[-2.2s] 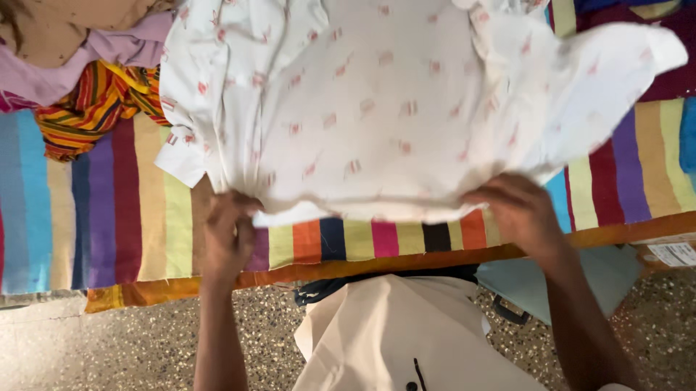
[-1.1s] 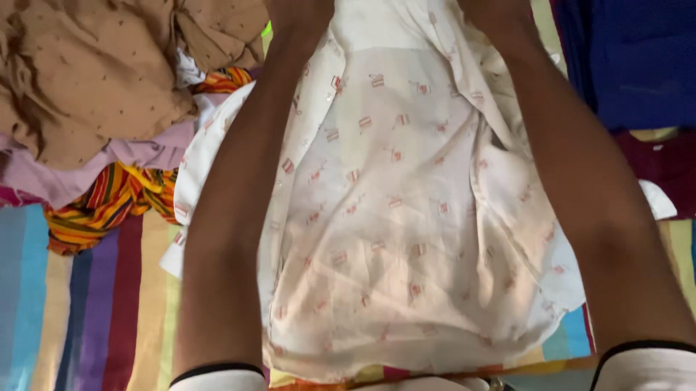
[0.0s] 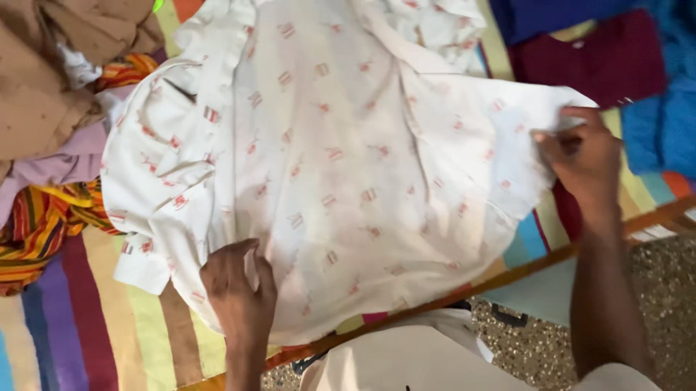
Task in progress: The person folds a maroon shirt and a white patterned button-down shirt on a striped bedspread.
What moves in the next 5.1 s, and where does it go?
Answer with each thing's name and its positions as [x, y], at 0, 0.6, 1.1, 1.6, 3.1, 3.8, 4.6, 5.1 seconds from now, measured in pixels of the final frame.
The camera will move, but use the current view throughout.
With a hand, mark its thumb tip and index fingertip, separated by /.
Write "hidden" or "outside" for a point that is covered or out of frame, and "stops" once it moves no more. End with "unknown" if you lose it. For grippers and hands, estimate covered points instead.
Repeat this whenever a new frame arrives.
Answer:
white patterned button-down shirt: [321, 152] [311, 126] [353, 157] [348, 136] [346, 169] [325, 212] [299, 240] [282, 230]
left hand: [259, 253]/[256, 241] [470, 234]/[479, 221] [396, 113]/[404, 96] [371, 138]/[354, 120] [384, 250]/[363, 211] [323, 326]/[315, 328] [284, 372]/[276, 368] [265, 360]/[248, 356]
right hand: [538, 131]/[562, 118] [569, 123]/[598, 117] [618, 146]/[650, 135] [469, 266]/[465, 247] [547, 266]/[558, 252] [431, 338]/[420, 319] [432, 306]/[421, 300] [386, 300]/[376, 293]

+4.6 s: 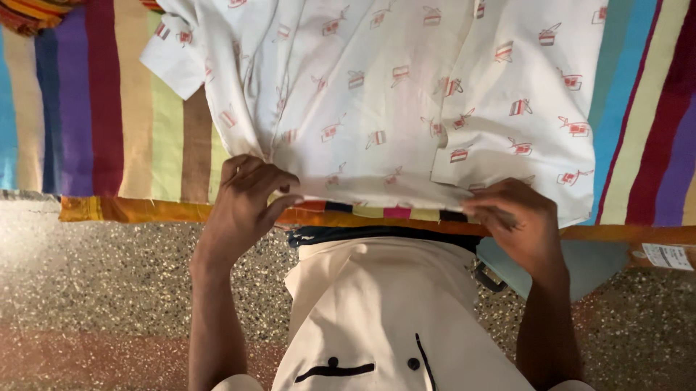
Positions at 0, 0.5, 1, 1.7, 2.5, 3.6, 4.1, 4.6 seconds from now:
white patterned button-down shirt: [386, 71] [394, 38] outside outside outside outside outside outside
left hand: [297, 197]/[291, 189] [288, 173]/[274, 158] [260, 169]/[240, 173] [296, 226]/[289, 217] [279, 88]/[268, 63] outside unknown
right hand: [471, 214]/[466, 204] [447, 181]/[445, 169] [230, 44]/outside [423, 163]/[396, 161] [462, 190]/[453, 163] [451, 128]/[456, 120] [453, 116]/[463, 107] [479, 95]/[485, 85]

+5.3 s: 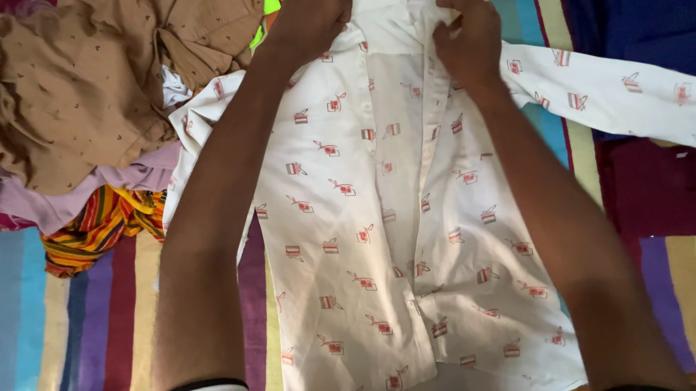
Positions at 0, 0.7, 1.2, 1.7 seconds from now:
white patterned button-down shirt: [397, 201] [387, 217] [388, 280] [369, 366]
right hand: [435, 21]/outside [375, 77]/[358, 40] [447, 326]/[440, 311] outside

